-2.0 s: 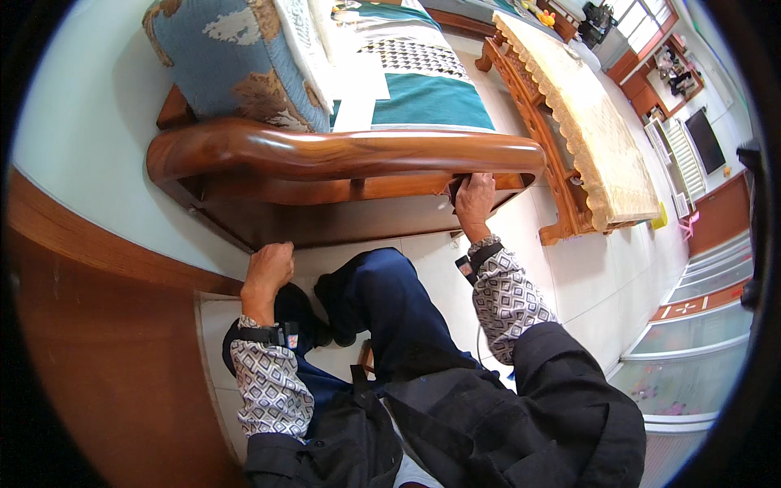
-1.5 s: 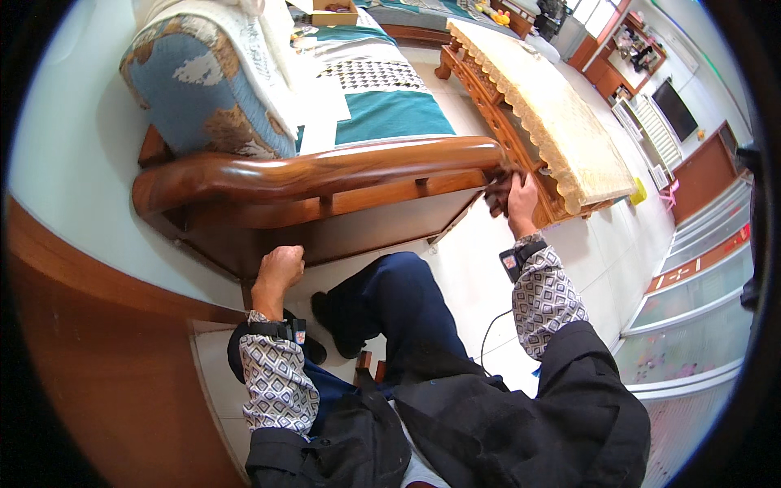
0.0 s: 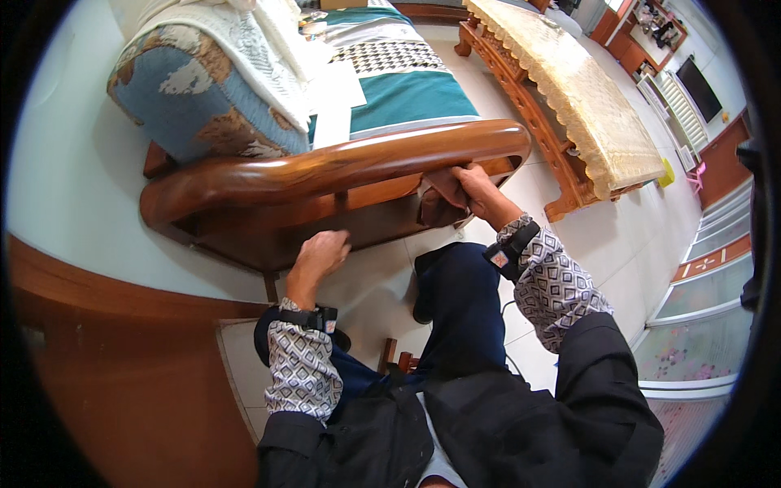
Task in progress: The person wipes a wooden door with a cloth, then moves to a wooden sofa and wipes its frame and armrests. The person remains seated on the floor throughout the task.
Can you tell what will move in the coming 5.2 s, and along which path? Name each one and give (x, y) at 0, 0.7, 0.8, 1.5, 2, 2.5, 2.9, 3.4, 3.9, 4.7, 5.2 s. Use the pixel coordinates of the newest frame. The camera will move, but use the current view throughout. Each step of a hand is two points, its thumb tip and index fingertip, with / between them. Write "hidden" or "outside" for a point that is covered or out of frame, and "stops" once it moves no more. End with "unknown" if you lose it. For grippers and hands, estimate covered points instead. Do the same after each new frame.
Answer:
brown cloth: (441, 199) (337, 236) (290, 244) (223, 249) (213, 246) (224, 257) (281, 270) (248, 261) (280, 279) (274, 248) (238, 242)
left hand: (347, 246)/(342, 239) (319, 230)/(313, 223) (269, 237)/(263, 232) (220, 248)/(207, 251) (208, 244)/(198, 247) (218, 257)/(207, 262) (276, 272)/(273, 268) (238, 257)/(224, 261) (288, 286)/(277, 278) (270, 247)/(253, 250) (261, 240)/(244, 239)
right hand: (447, 170)/(441, 169) (416, 207)/(411, 209) (421, 201)/(416, 205) (415, 186)/(410, 191) (415, 186)/(409, 190) (409, 195)/(405, 200) (407, 199)/(403, 203) (408, 202)/(404, 207) (404, 207)/(403, 213) (401, 205)/(397, 210) (399, 203)/(396, 209)

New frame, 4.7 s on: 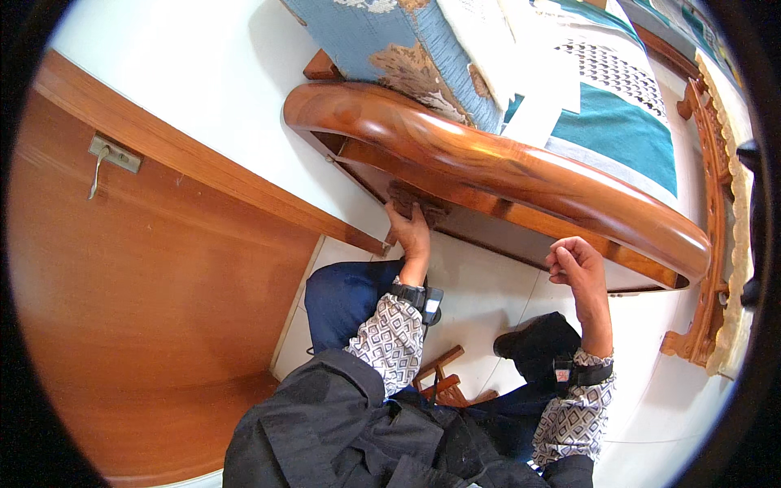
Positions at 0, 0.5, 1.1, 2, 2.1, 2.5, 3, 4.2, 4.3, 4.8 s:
brown cloth: (416, 204) (380, 180) (496, 222) (595, 263) (570, 253) (414, 203) (439, 214) (486, 251) (495, 258) (411, 212)
left hand: (412, 201)/(395, 193) (404, 192)/(388, 181) (506, 234)/(499, 220) (606, 282)/(618, 276) (583, 273)/(594, 267) (420, 201)/(403, 190) (428, 201)/(408, 197) (476, 251)/(465, 236) (490, 255)/(477, 241) (408, 204)/(390, 197)
right hand: (559, 249)/(553, 250) (558, 246)/(552, 249) (617, 239)/(614, 241) (688, 292)/(688, 286) (688, 288)/(687, 282) (687, 274)/(686, 268) (692, 273)/(689, 268) (693, 279)/(684, 284) (693, 279)/(685, 282) (686, 278)/(685, 272)

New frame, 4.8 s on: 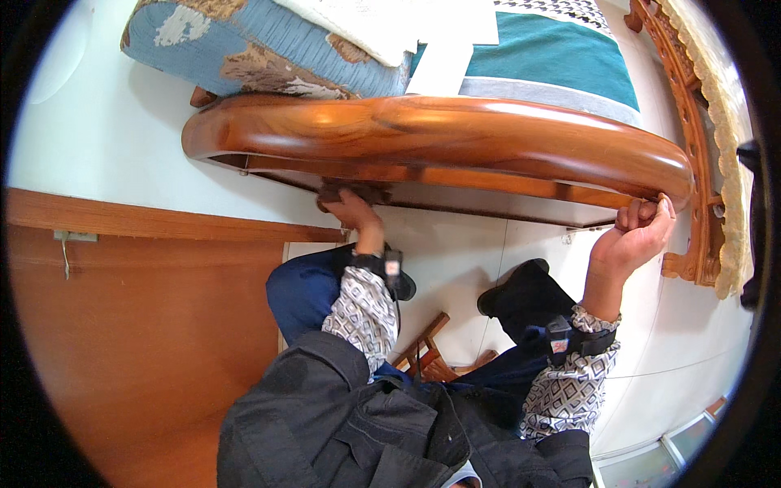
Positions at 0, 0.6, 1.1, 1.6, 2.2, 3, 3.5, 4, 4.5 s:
brown cloth: (350, 194) (336, 188) (519, 214) (370, 194) (534, 212) (439, 186) (463, 185) (610, 203) (426, 178)
left hand: (344, 188)/(326, 185) (340, 180)/(324, 171) (516, 209)/(508, 189) (360, 185)/(371, 177) (517, 199)/(523, 192) (429, 177)/(437, 169) (468, 178)/(465, 171) (606, 195)/(603, 181) (423, 168)/(431, 161)
right hand: (662, 202)/(659, 196) (659, 197)/(655, 192) (655, 198)/(652, 193) (648, 191)/(645, 186) (648, 189)/(645, 188) (632, 214)/(627, 214) (651, 269)/(645, 267) (663, 272)/(658, 270) (670, 275)/(666, 269)

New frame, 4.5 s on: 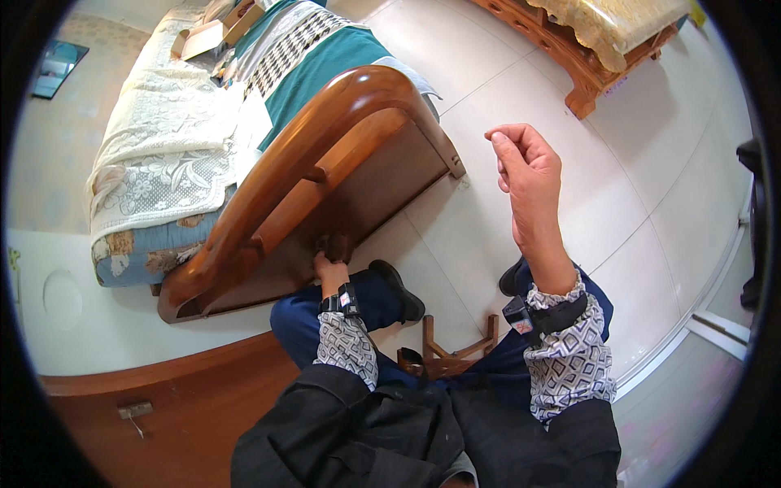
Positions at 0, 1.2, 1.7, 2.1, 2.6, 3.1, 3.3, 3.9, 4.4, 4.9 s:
brown cloth: (334, 248) (375, 215) (380, 204) (382, 201) (399, 212) (376, 235) (428, 193) (354, 243) (317, 157) (398, 81)
left hand: (326, 243)/(328, 233) (368, 209)/(377, 205) (379, 212)/(374, 203) (370, 196)/(376, 186) (401, 212)/(397, 213) (385, 234)/(380, 231) (427, 201)/(424, 192) (367, 241)/(364, 242) (312, 146)/(301, 137) (409, 115)/(411, 104)
right hand: (497, 133)/(489, 135) (479, 128)/(471, 129) (478, 126)/(471, 129) (477, 125)/(468, 128) (475, 131)/(468, 135) (467, 135)/(462, 140) (476, 135)/(471, 138) (474, 134)/(467, 139) (492, 123)/(484, 127) (494, 120)/(486, 124)

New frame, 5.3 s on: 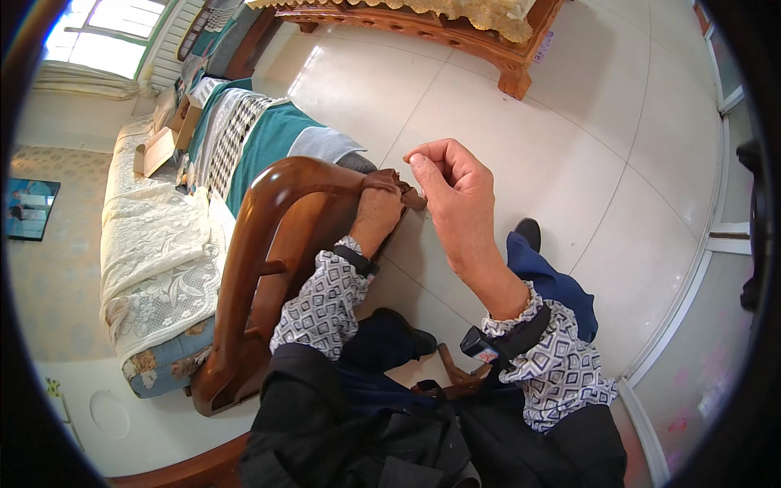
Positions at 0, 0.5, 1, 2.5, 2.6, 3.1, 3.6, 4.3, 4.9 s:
brown cloth: (389, 185) (402, 190) (412, 193) (256, 218) (247, 228) (206, 378) (197, 391) (195, 403) (223, 328)
left hand: (401, 194)/(402, 186) (414, 200)/(415, 197) (422, 207)/(422, 203) (266, 220)/(264, 197) (255, 241)/(250, 215) (216, 392)/(202, 382) (213, 394)/(201, 387) (203, 406)/(194, 401) (237, 339)/(223, 326)
right hand: (414, 159)/(412, 165) (430, 155)/(423, 157) (425, 160)/(418, 165) (444, 131)/(439, 130) (450, 128)/(444, 126) (435, 129)/(431, 127) (426, 134)/(419, 134) (424, 141)/(418, 140) (419, 143)/(414, 143)

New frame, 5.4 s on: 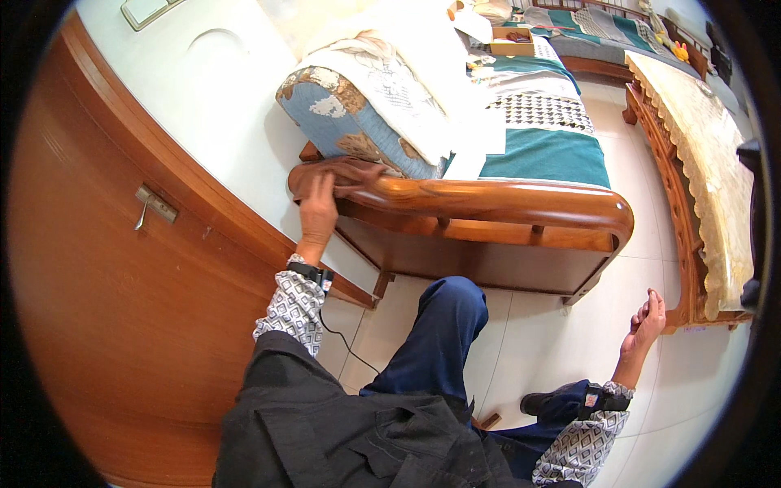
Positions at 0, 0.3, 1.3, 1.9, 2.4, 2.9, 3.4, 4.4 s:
brown cloth: (338, 177) (304, 155) (357, 190) (592, 213) (481, 213) (612, 219) (485, 193) (351, 172)
left hand: (327, 194)/(328, 173) (300, 164)/(303, 147) (357, 198)/(358, 179) (579, 221)/(595, 211) (475, 216)/(489, 206) (609, 236)/(622, 231) (474, 199)/(480, 178) (345, 174)/(346, 163)
right hand: (654, 292)/(651, 289) (647, 287)/(644, 285) (632, 282)/(629, 281) (641, 285)/(636, 283) (647, 285)/(643, 285) (647, 284)/(642, 282) (645, 285)/(641, 283) (637, 280)/(633, 278)

